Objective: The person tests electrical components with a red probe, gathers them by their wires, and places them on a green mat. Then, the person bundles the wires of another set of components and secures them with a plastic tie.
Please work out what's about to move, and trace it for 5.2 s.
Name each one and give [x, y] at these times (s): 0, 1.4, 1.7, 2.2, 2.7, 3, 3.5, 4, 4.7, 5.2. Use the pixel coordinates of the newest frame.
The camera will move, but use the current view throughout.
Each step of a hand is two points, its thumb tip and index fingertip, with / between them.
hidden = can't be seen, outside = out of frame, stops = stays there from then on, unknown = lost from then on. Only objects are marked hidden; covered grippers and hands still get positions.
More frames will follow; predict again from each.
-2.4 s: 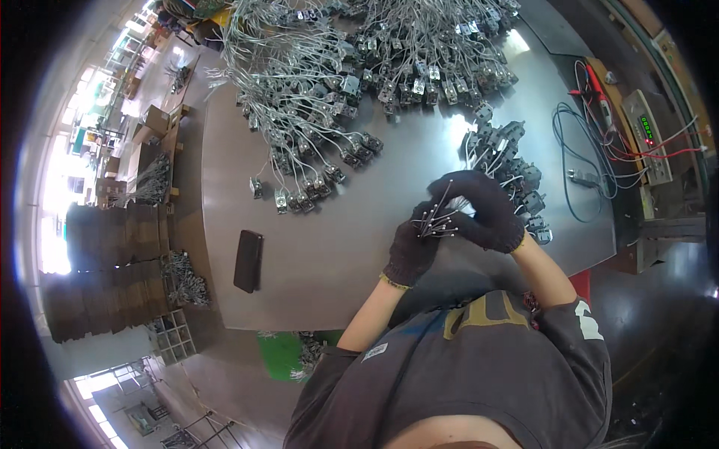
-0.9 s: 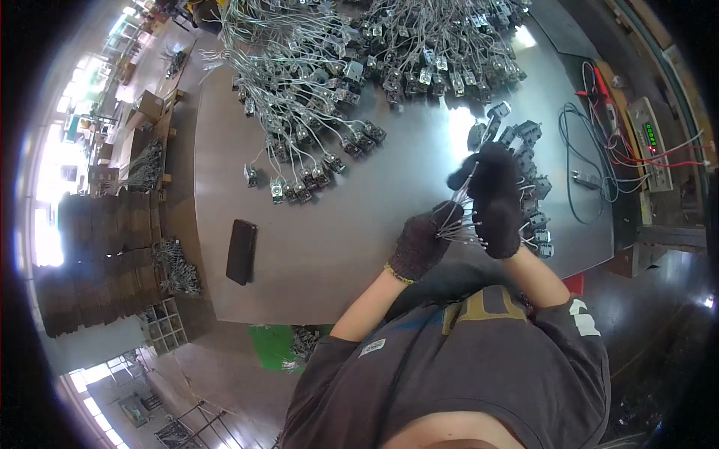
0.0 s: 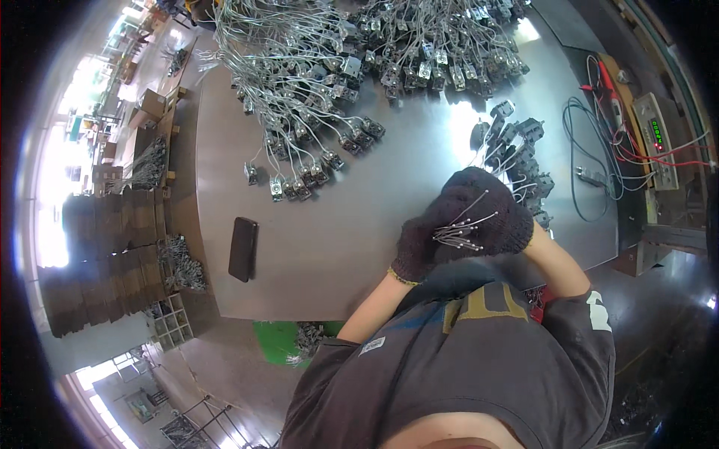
bundle of metal components with silver wires: [511, 168] [523, 190] [524, 187] [525, 189] [522, 186] [520, 185] [502, 180] [502, 179] [501, 183] [478, 199]
left hand: [456, 232]/[458, 213] [436, 230]/[436, 223] [428, 225]/[427, 219] [412, 224]/[413, 222] [415, 230]/[408, 231] [419, 225]/[413, 225] [427, 230]/[425, 215] [434, 227]/[429, 206] [431, 204]/[425, 197] [423, 205]/[425, 197]
right hand: [448, 237]/[433, 218] [454, 177]/[437, 195] [429, 191]/[416, 198] [435, 200]/[426, 204] [427, 204]/[421, 209] [424, 214]/[421, 200] [426, 246]/[424, 209] [423, 237]/[420, 225] [424, 230]/[415, 217] [480, 231]/[484, 168]

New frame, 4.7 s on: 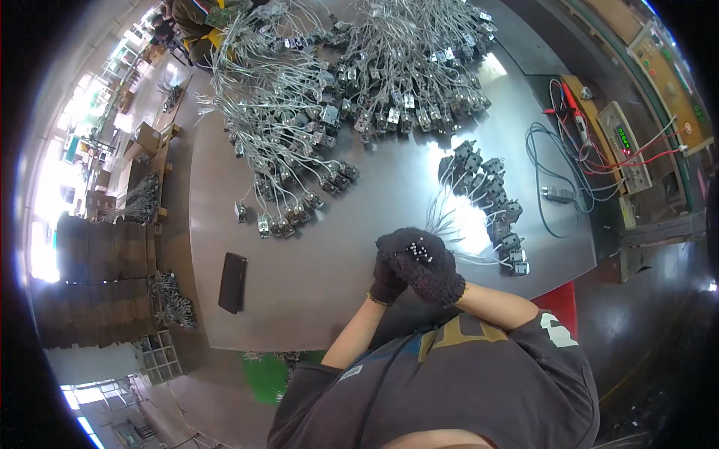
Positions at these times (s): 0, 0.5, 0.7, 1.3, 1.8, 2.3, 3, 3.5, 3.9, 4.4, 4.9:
bundle of metal components with silver wires: [467, 211] [448, 229] [448, 223] [425, 214] [422, 219] [420, 211] [418, 216] [415, 212] [418, 216] [429, 220] [429, 219]
left hand: [406, 238]/[401, 233] [396, 239]/[398, 231] [370, 203]/[377, 201] [345, 180]/[346, 183] [343, 180]/[344, 181] [343, 173]/[346, 176] [349, 172]/[349, 172] [343, 173]/[343, 173] [348, 172]/[348, 172] [368, 151]/[372, 159] [362, 155]/[370, 163]
right hand: [393, 257]/[384, 247] [440, 252]/[441, 197] [510, 208]/[511, 188] [459, 250]/[470, 230] [462, 271]/[465, 253] [442, 244]/[458, 231] [464, 263]/[468, 242] [471, 245]/[475, 230] [439, 291]/[439, 259] [429, 299]/[428, 278] [447, 303]/[438, 284]

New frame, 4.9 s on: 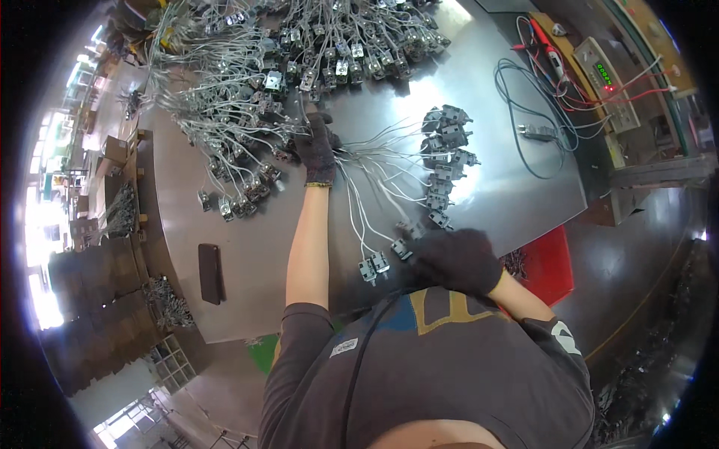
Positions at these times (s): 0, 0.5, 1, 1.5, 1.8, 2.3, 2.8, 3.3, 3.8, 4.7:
bundle of metal components with silver wires: [395, 171] [392, 183] [395, 170] [390, 167] [385, 182] [393, 178] [386, 187] [388, 185] stops
right hand: [427, 260]/[414, 240] [449, 208]/[449, 177] [459, 175]/[455, 153] [453, 162]/[453, 145] [452, 180]/[451, 165] [487, 170]/[486, 153] [470, 177]/[469, 160] [457, 174]/[458, 151] [458, 130]/[455, 110] [469, 150]/[472, 125]

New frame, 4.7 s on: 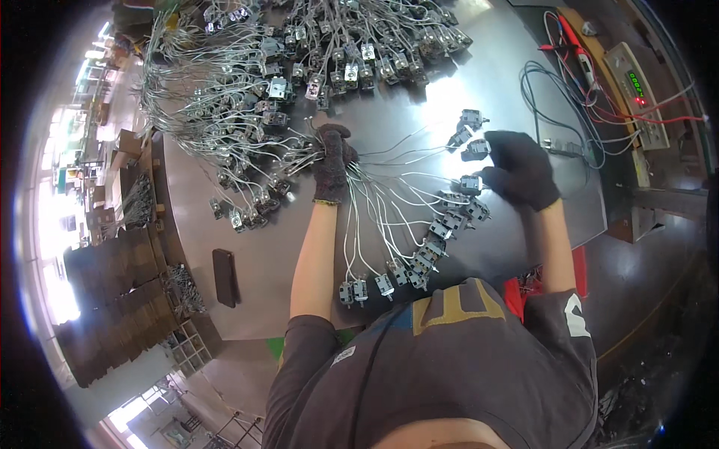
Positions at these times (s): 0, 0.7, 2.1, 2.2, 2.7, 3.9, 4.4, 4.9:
bundle of metal components with silver wires: [399, 199] [399, 202] [402, 203] [402, 203] [406, 195] [402, 194] [396, 209] [405, 224]
left hand: [332, 131]/[346, 135] [335, 125]/[346, 131] [331, 125]/[344, 130] [331, 125]/[344, 130] [333, 124]/[346, 130] [324, 129]/[341, 131] [341, 124]/[346, 128] [356, 129]/[347, 120]
right hand: [488, 169]/[493, 140] [483, 145]/[480, 129] [480, 204]/[481, 190] [480, 205]/[480, 192] [482, 202]/[479, 183] [498, 181]/[504, 165] [475, 122]/[471, 103] [490, 165]/[487, 149]

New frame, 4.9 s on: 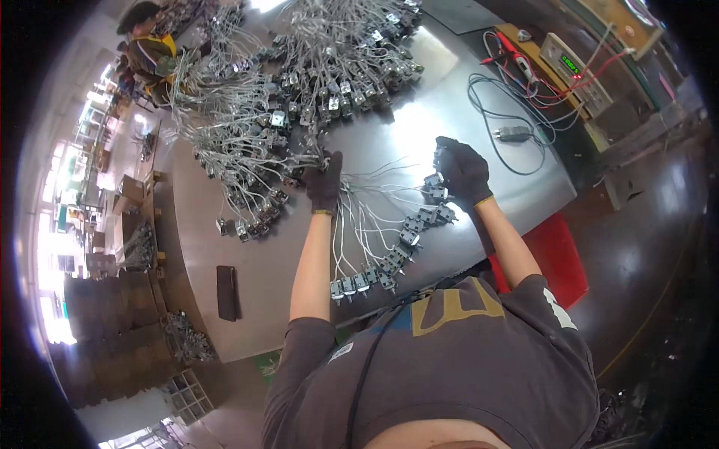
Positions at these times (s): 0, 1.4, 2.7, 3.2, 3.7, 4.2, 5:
metal test probe with blue cable: [512, 134] [511, 180] [478, 130] [459, 129] [459, 141] [452, 143] [463, 147]
left hand: [335, 155]/[327, 150] [307, 183]/[301, 177] [383, 241]/[376, 208] [428, 199]/[428, 149] [429, 205]/[417, 148] [432, 208]/[427, 150] [434, 213]/[439, 162]
right hand: [445, 156]/[440, 147] [521, 182]/[525, 176] [477, 118]/[465, 111] [453, 137]/[452, 116] [462, 139]/[454, 129] [445, 150]/[447, 138] [460, 159]/[456, 144]

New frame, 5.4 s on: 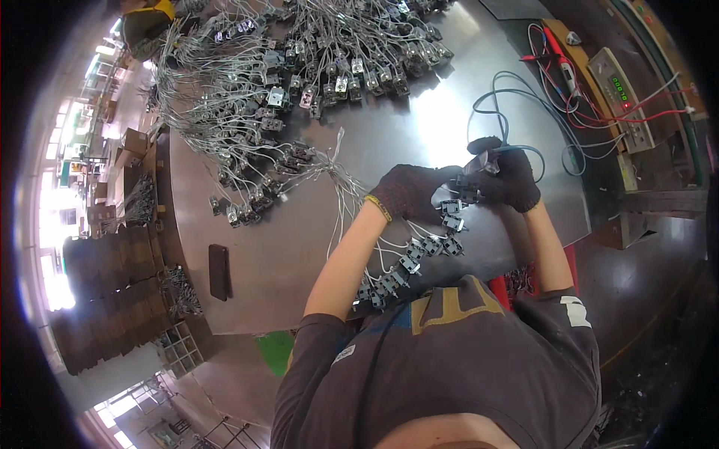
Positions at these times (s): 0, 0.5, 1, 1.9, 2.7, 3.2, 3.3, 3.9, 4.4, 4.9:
bundle of metal components with silver wires: [398, 233] [392, 235] [384, 231] [382, 233] [378, 235] [375, 235] [375, 235] [381, 233] stops
metal test probe with blue cable: [482, 164] [479, 169] [485, 182] [474, 186] [450, 187] [448, 195] [449, 195] [465, 184] [462, 192] [479, 196]
left hand: [444, 227]/[456, 176] [439, 229]/[456, 178] [427, 233]/[446, 181] [428, 233]/[446, 178] [430, 233]/[431, 192] [431, 231]/[460, 169] [430, 230]/[459, 168] [436, 219]/[446, 168] [437, 217]/[448, 163] [438, 211]/[446, 156]
right hand: [470, 178]/[476, 171] [466, 184]/[475, 175] [478, 190]/[478, 180] [461, 205]/[466, 177] [446, 199]/[440, 183] [437, 215]/[441, 194] [438, 213]/[446, 201] [455, 197]/[458, 185] [446, 206]/[456, 184] [472, 209]/[475, 183]

